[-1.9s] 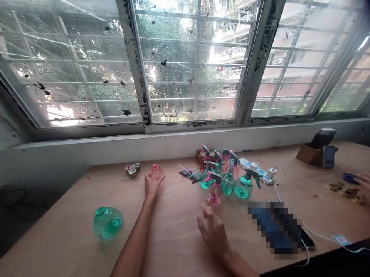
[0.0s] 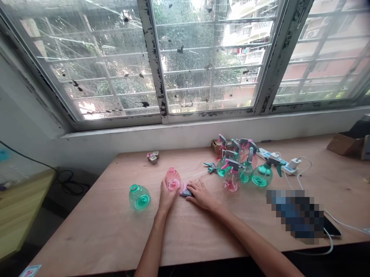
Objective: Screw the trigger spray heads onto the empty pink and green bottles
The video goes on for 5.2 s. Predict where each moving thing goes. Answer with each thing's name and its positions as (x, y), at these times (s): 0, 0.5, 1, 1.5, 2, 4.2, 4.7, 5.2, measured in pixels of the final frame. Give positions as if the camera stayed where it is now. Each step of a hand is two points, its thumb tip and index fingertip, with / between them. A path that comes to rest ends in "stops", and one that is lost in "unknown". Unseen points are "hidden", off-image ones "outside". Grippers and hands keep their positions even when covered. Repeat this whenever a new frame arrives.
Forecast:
pink translucent bottle: (172, 179) (181, 184) (183, 184) (183, 182) (184, 174) (187, 172) (186, 172) (185, 175)
pink and grey trigger spray head: (187, 192) (216, 231) (230, 204) (210, 180) (203, 172) (207, 170) stops
left hand: (178, 187)/(167, 175) (178, 191)/(178, 176) (179, 190)/(180, 176) (184, 189)/(179, 176) (180, 177)/(177, 171) unknown
right hand: (186, 202)/(182, 192) (219, 243)/(211, 227) (236, 209)/(224, 201) (202, 184)/(204, 180) (197, 177)/(199, 177) (199, 172)/(201, 172) stops

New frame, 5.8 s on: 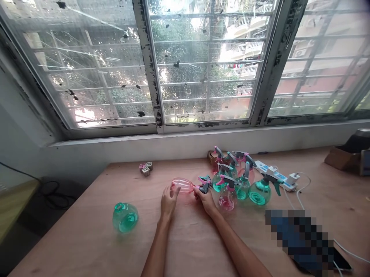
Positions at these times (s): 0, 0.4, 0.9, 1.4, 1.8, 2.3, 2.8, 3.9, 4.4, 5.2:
left hand: (178, 188)/(176, 185) (181, 193)/(176, 184) (186, 197)/(176, 183) (187, 197)/(176, 183) (187, 197)/(175, 183) (187, 197)/(175, 184) stops

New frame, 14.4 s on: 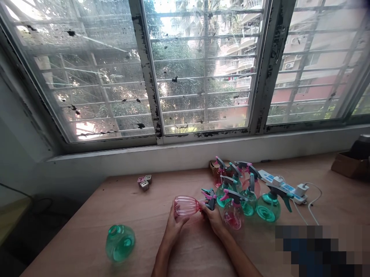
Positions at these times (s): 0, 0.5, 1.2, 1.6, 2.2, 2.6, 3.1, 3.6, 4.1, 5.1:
left hand: (188, 215)/(176, 200) (189, 215)/(177, 200) (188, 216)/(177, 200) (188, 215)/(177, 199) (186, 213)/(177, 199) (183, 210)/(178, 200) stops

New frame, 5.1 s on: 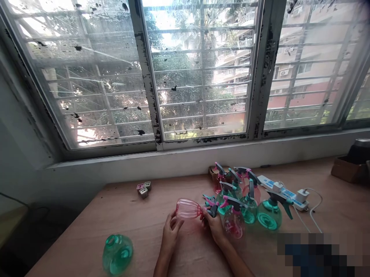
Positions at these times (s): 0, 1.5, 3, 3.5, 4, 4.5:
pink translucent bottle: (188, 209) (186, 211) (184, 210) (183, 213) (181, 212) (182, 210)
pink and grey trigger spray head: (213, 210) (210, 211) (206, 214) (207, 211) (203, 216) (203, 218)
left hand: (183, 219)/(178, 211) (180, 216)/(176, 212) (179, 216)/(175, 209) (179, 215)/(173, 208) (176, 215)/(171, 207) (177, 215)/(172, 205)
right hand: (202, 208)/(203, 214) (200, 210)/(201, 215) (197, 216)/(198, 219) (199, 211)/(198, 217) (196, 218)/(195, 213) (195, 221)/(196, 216)

